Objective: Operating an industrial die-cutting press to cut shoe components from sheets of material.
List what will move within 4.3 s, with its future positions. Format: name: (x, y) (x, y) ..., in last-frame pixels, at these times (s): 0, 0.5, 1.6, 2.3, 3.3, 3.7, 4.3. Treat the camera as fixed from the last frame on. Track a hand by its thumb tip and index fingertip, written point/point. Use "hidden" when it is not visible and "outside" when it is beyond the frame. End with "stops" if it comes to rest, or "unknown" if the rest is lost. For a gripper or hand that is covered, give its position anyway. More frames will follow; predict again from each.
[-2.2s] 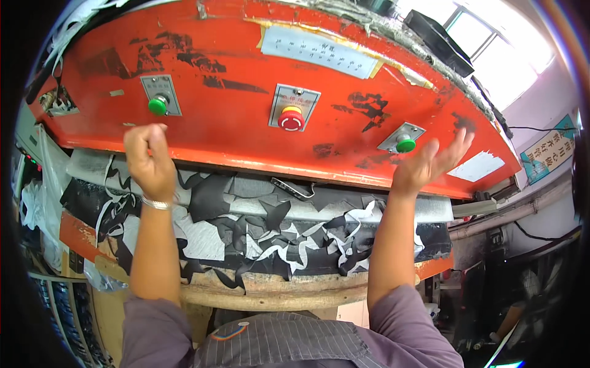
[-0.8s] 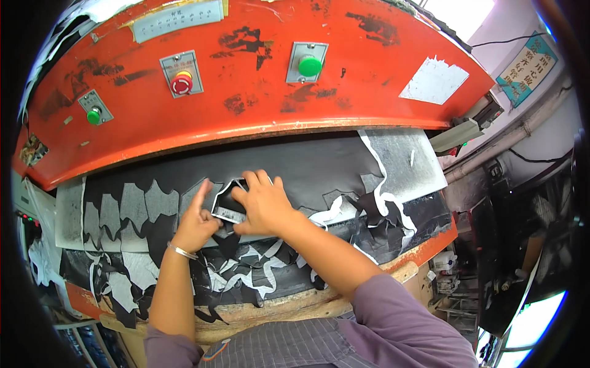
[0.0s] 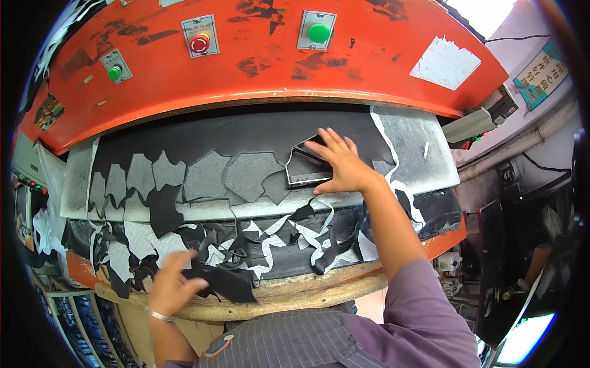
metal cutting die: (309, 164) (310, 162) (309, 151) (330, 172) (315, 173) hidden hidden
sliding press table with wooden handle: (267, 253) (267, 253) (267, 253) (267, 253) (267, 253) (267, 253) (261, 227)
left hand: (203, 284)/(194, 258) (288, 204)/(283, 179) (281, 194)/(274, 171) (299, 206)/(292, 196) (171, 172)/(174, 174) (75, 200)/(88, 214) (282, 312)/(274, 304)
right hand: (320, 191)/(312, 145) (325, 191)/(335, 146) (323, 180)/(342, 135) (342, 202)/(361, 150) (339, 178)/(367, 128) (341, 179)/(364, 167) (314, 306)/(309, 293)

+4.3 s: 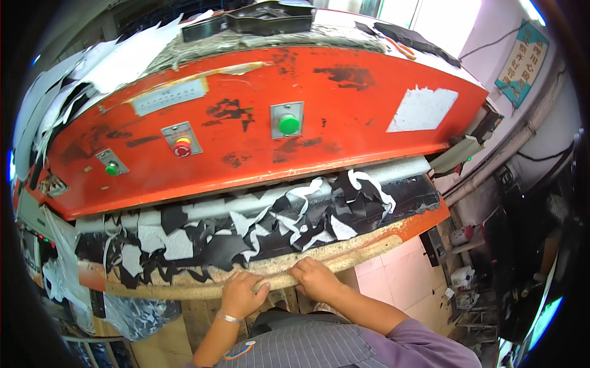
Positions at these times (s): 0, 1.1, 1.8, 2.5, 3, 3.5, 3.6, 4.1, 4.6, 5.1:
metal cutting die: hidden (313, 180) (327, 165) (329, 162) (330, 171) (333, 173) (330, 173) (326, 162) stops
sliding press table with wooden handle: (258, 239) (292, 255) stops
black cut shoe piece with grey backing: hidden (280, 182) (287, 185) (285, 184) (299, 184) (302, 200) (301, 216) (302, 258) stops
left hand: (267, 286)/(261, 281) (285, 187)/(267, 170) (284, 187)/(271, 174) (288, 175)/(275, 159) (300, 182)/(294, 172) (302, 199)/(296, 193) (306, 233)/(302, 229) (309, 189)/(297, 161) (306, 187)/(299, 166) (309, 191)/(300, 169)
right hand: (298, 285)/(291, 272) (323, 202)/(314, 173) (338, 186)/(338, 153) (340, 183)/(343, 149) (346, 192)/(349, 157) (348, 194)/(352, 159) (346, 194)/(350, 159) (338, 187)/(348, 149) (339, 182)/(348, 148) (339, 190)/(347, 154)

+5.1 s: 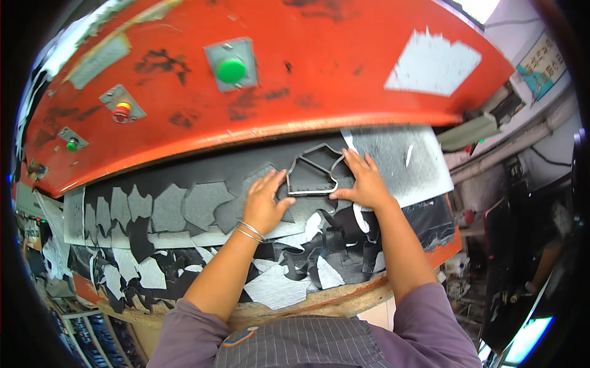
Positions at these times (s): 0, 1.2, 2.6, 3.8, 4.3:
metal cutting die: (314, 171) hidden (376, 268) (312, 322) hidden
sliding press table with wooden handle: (263, 267) (231, 262) (235, 234) stops
black cut shoe piece with grey backing: (277, 287) (282, 292) (343, 286) (294, 280) (172, 255)
bunch of grey and black cut shoe pieces: hidden hidden hidden (123, 299) (114, 327)
left hand: (290, 202)/(279, 171) (276, 303)/(257, 282) (355, 271)/(357, 255) (129, 287)/(121, 283) (119, 315)/(107, 305)
right hand: (332, 201)/(347, 152) (310, 332)/(308, 321) (373, 283)/(369, 250) (300, 282)/(292, 264) (166, 254)/(161, 240)

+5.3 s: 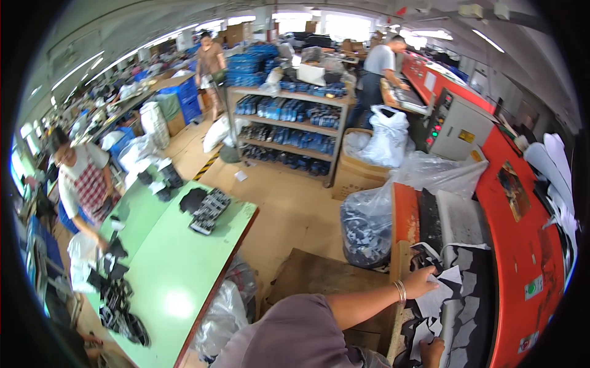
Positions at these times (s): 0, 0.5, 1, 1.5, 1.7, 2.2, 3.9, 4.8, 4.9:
large black material sheet: (484, 304) (484, 304) (484, 304) (484, 304) (484, 304) (484, 304) (451, 334) (440, 323) (440, 323)
bunch of grey and black cut shoe pieces: (433, 294) (404, 348) (171, 270) (145, 305) (145, 305) (145, 305) hidden hidden hidden
left hand: (434, 287)/(434, 276) (406, 338)/(415, 324) (175, 260)/(179, 255) (273, 314)/(273, 316) (314, 336)/(311, 338) (298, 339)/(295, 342) (455, 260)/(456, 256) outside outside
right hand: (422, 345)/(433, 342) (430, 340)/(445, 321) (446, 363)/(448, 356) unknown

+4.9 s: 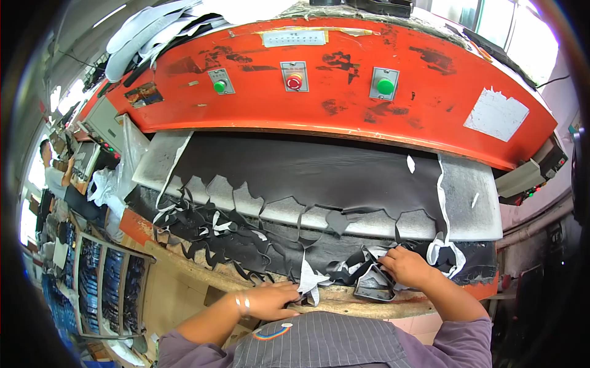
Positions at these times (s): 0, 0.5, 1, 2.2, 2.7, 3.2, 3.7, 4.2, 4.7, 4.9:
metal cutting die: (374, 282) (370, 267) (285, 182) (270, 180) (256, 175) (250, 170) (248, 168) (246, 166) (215, 179) (222, 179)
left hand: (298, 312)/(294, 301) (296, 243)/(293, 214) (246, 204)/(248, 194) (248, 204)/(247, 194) (245, 195)/(246, 184) (245, 198)/(248, 191) (246, 199)/(249, 194) (247, 201)/(249, 195) (186, 138)/(186, 144) (194, 163)/(189, 172)
right hand: (385, 271)/(382, 263) (381, 257)/(382, 252) (293, 182)/(301, 185) (293, 185)/(309, 174) (277, 202)/(299, 174) (274, 202)/(298, 171) (274, 203)/(298, 172) (272, 203)/(303, 176) (414, 114)/(451, 108) (402, 139)/(441, 130)

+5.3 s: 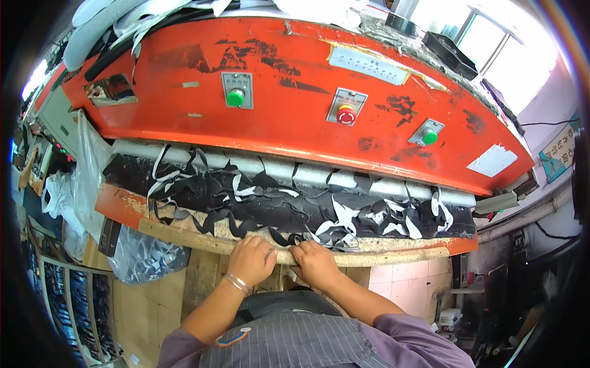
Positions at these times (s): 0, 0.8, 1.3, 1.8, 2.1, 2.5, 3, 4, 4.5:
metal cutting die: (295, 137) (293, 146) (347, 148) (348, 148) (352, 150) (348, 158) (351, 164) (346, 156) (348, 160)
sliding press table with wooden handle: (286, 212) (308, 211) stops
black cut shoe piece: hidden (291, 147) (304, 150) (250, 183) (260, 172) stops
left hand: (276, 255)/(271, 251) (286, 165)/(273, 132) (291, 150)/(280, 141) (236, 184)/(226, 175) (308, 165)/(303, 159) (320, 164)/(321, 155) (322, 169)/(322, 157) (327, 172)/(329, 167) (345, 193)/(344, 183)
right hand: (293, 271)/(291, 251) (295, 165)/(305, 146) (344, 171)/(350, 150) (352, 171)/(366, 143) (372, 178)/(377, 162) (339, 146)/(331, 146) (366, 160)/(373, 166) (356, 178)/(361, 159) (360, 178)/(363, 159)

